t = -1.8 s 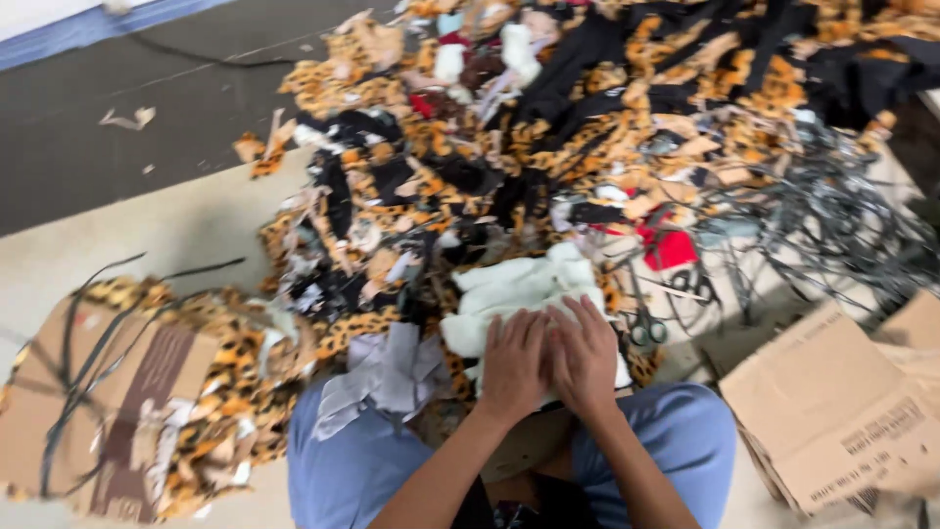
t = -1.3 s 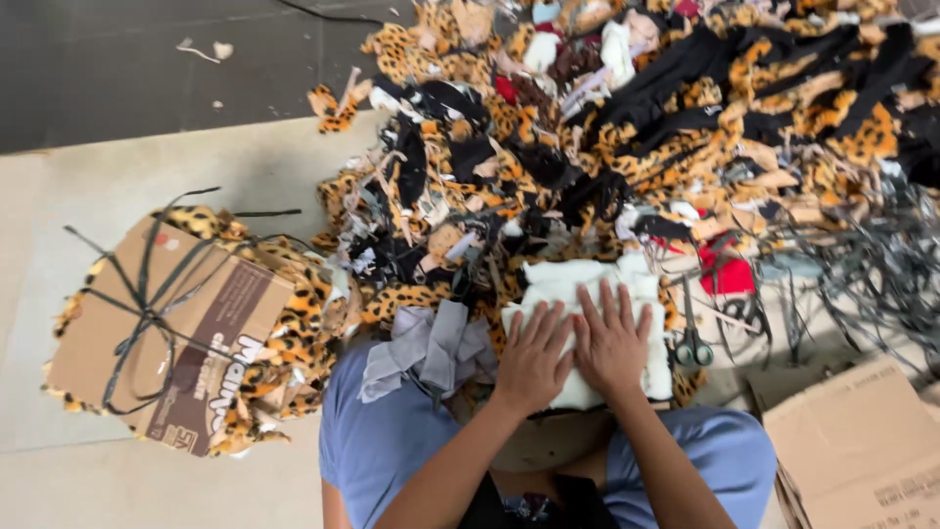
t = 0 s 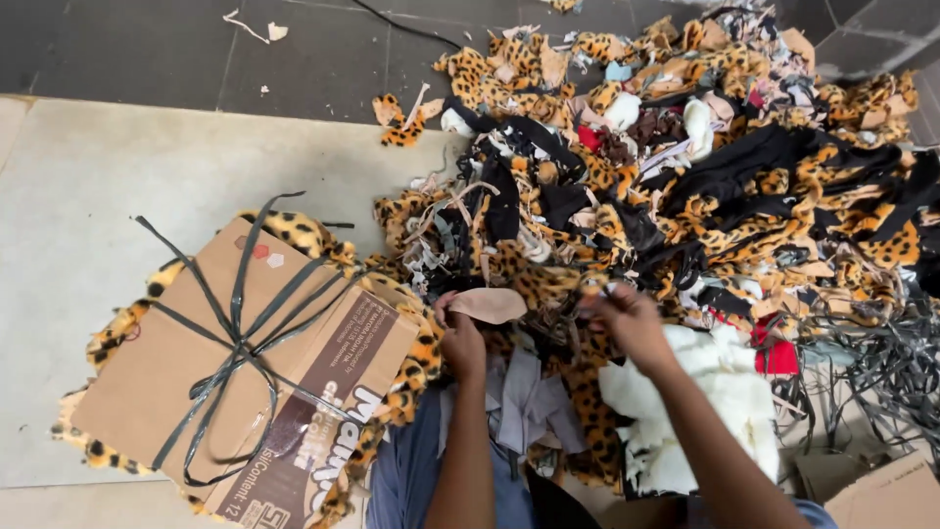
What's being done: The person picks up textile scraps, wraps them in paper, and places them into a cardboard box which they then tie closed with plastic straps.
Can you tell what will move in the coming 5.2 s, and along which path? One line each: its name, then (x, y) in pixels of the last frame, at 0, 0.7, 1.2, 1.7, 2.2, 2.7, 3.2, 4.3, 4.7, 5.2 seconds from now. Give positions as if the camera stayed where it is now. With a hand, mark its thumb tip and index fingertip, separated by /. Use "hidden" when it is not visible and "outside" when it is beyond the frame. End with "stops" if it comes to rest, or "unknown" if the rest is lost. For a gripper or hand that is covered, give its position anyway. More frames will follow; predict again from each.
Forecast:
oval leopard-print scrap: (488, 304) (495, 309) (467, 302) (460, 306) stops
bunch of mixed leopard and grey scraps: hidden hidden hidden hidden hidden hidden hidden (729, 296) (787, 383) (700, 387)
left hand: (455, 315)/(462, 316) (517, 313)/(479, 299) (463, 308)/(473, 329) (460, 304)/(436, 306) (459, 301)/(426, 300) (465, 306)/(442, 300) (472, 303)/(448, 296) (640, 309)/(649, 279) (777, 359)/(783, 351) (690, 390)/(683, 381)
right hand: (596, 306)/(589, 297) (512, 368)/(513, 367) (508, 315)/(512, 249) (562, 235)/(561, 212) (510, 291)/(508, 269) (541, 236)/(541, 221) (527, 284)/(526, 250) (810, 297)/(816, 271) (860, 403)/(847, 384) (737, 419)/(738, 372)

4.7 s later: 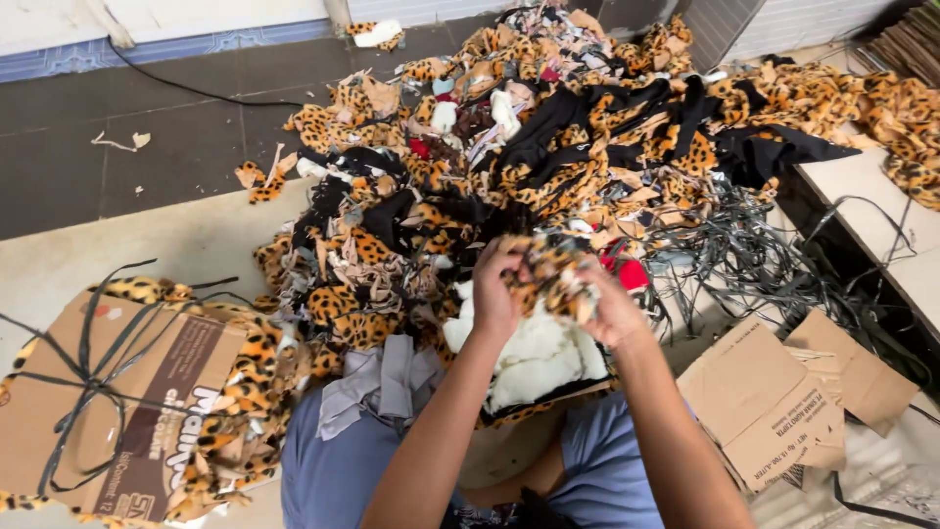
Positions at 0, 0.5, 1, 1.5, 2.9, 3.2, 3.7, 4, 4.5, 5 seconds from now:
bunch of mixed leopard and grey scraps: (546, 276) (520, 304) (520, 313) (533, 320) hidden (513, 325) (513, 310) stops
left hand: (520, 259)/(522, 251) (500, 307)/(496, 303) (516, 307)/(511, 284) (525, 317)/(528, 290) (534, 335)/(528, 308) (502, 313)/(505, 306) (375, 277)/(377, 267) (390, 279)/(360, 259) (377, 299)/(359, 282) (370, 297)/(362, 285)
right hand: (561, 270)/(561, 260) (530, 317)/(527, 281) (534, 318)/(517, 286) (547, 309)/(522, 282) (531, 339)/(521, 305) (527, 320)/(518, 286) (437, 353)/(420, 331) (400, 308)/(385, 291) (375, 267)/(375, 257) (395, 273)/(405, 273)

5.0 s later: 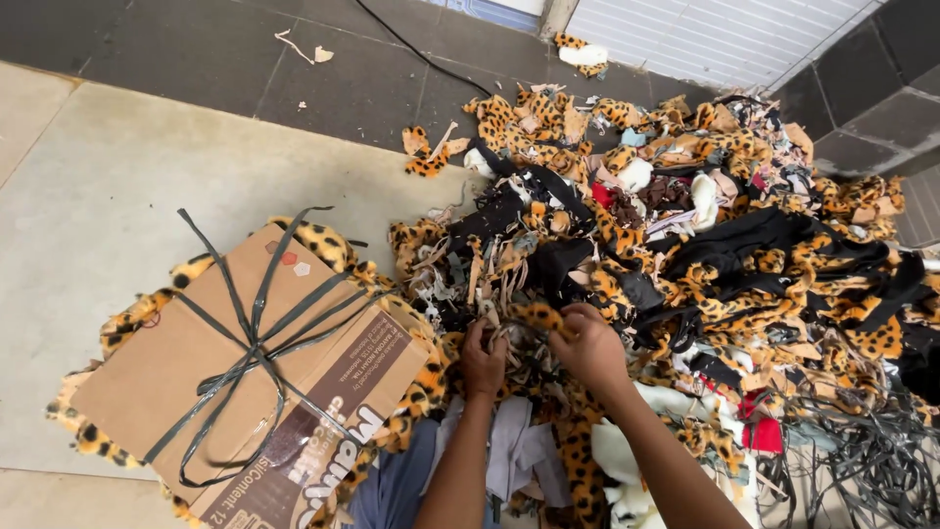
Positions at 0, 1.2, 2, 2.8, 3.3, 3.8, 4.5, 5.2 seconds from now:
small leopard-print scrap: (538, 316) (517, 375) (616, 365) hidden hidden hidden hidden hidden
pale pink fabric scrap: hidden hidden (568, 353) (603, 306) (594, 310) (894, 509) outside outside
left hand: (499, 339)/(493, 319) (487, 393)/(510, 382) (555, 361)/(530, 330) (554, 311)/(546, 310) (544, 309)/(531, 285) (795, 484)/(768, 472) (700, 521)/(692, 513) outside/(748, 525)
right hand: (552, 334)/(564, 339) (520, 432)/(518, 423) (632, 375)/(621, 353) (581, 339)/(575, 307) (603, 321)/(594, 291) (786, 450)/(698, 457) (733, 510)/(729, 502) (787, 497)/(784, 492)

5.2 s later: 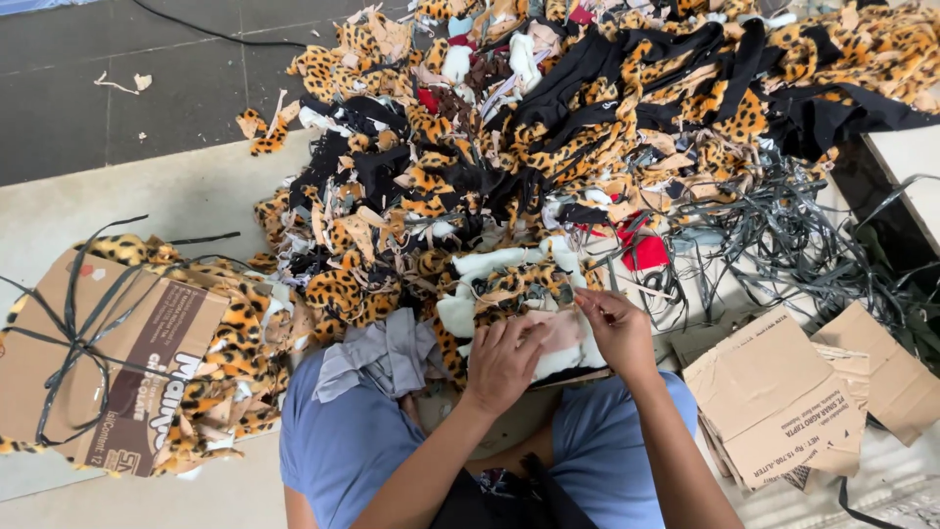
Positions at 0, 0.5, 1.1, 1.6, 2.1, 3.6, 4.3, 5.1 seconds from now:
pale pink fabric scrap: (552, 331) (534, 341) stops
lavender fabric strip: hidden hidden hidden hidden hidden (537, 292) (541, 287) (520, 265)
left hand: (543, 343)/(543, 330) (518, 319)/(508, 316) (462, 266)/(464, 261) (513, 308)/(520, 299) (433, 298)/(443, 289) (523, 307)/(520, 304) (529, 304)/(529, 299) (502, 264)/(503, 257)
right hand: (577, 297)/(575, 294) (578, 278)/(581, 260) (573, 277)/(579, 272) (578, 289)/(586, 283) (631, 301)/(626, 269) (555, 300)/(552, 287) (553, 306)/(563, 280) (556, 254)/(555, 246)

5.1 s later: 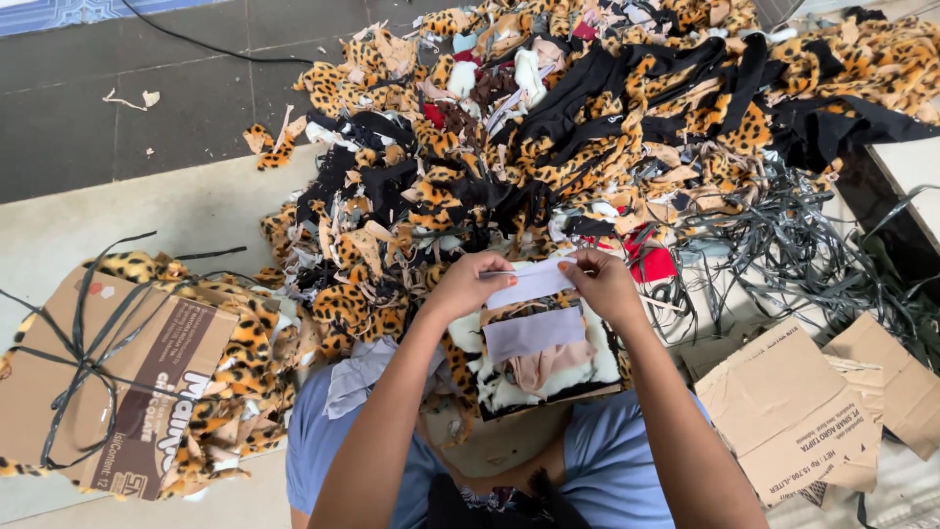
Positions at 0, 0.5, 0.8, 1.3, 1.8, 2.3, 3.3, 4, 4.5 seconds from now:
lavender fabric strip: (535, 335) (535, 335) (535, 335) (537, 333) (537, 313) (530, 298) stops
left hand: (513, 280)/(514, 273) (489, 290)/(481, 278) (492, 288)/(494, 284) (514, 333)/(507, 332) (518, 324)/(516, 310) (507, 302)/(485, 287) (523, 342)/(517, 313) (422, 343)/(423, 335) (429, 344)/(432, 340)
right hand: (567, 270)/(565, 261) (563, 276)/(579, 262) (566, 281)/(567, 266) (558, 328)/(560, 315) (561, 301)/(560, 294) (562, 288)/(584, 268) (526, 329)/(522, 299) (526, 325)/(524, 297) (487, 341)/(484, 323)

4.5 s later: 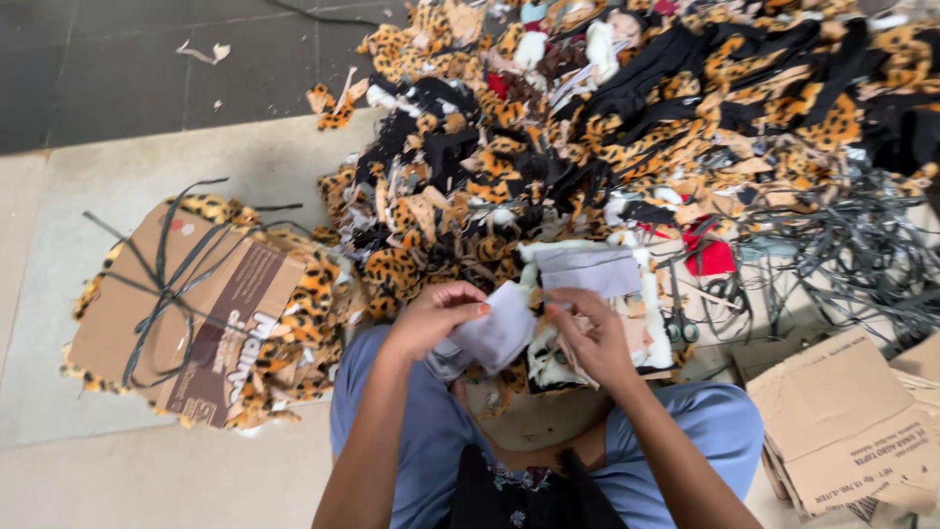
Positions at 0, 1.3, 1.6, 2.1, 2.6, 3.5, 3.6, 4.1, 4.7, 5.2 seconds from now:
lavender fabric strip: (496, 326) (597, 277) (566, 284) (651, 298) (647, 302) (632, 270) stops
lavender fabric strip: (489, 336) (629, 275) (654, 320) (689, 394) (689, 394) (599, 304) (598, 307) (591, 312) (574, 308) (574, 305)
left hand: (485, 308)/(487, 305) (593, 280)/(595, 285) (532, 274)/(535, 269) (641, 256)/(620, 232) (624, 251)/(618, 224) (540, 283)/(530, 282) (537, 297)/(527, 299) (530, 312)/(525, 311) (638, 316)/(627, 306) (625, 313)/(626, 310)
right hand: (546, 311)/(544, 292) (640, 283)/(625, 289) (692, 293)/(694, 295) (655, 342)/(646, 342) (655, 337)/(670, 338) (634, 311)/(641, 309) (639, 304)/(639, 302) (646, 309)/(658, 294) (649, 299)/(654, 294) (640, 307)/(656, 297)

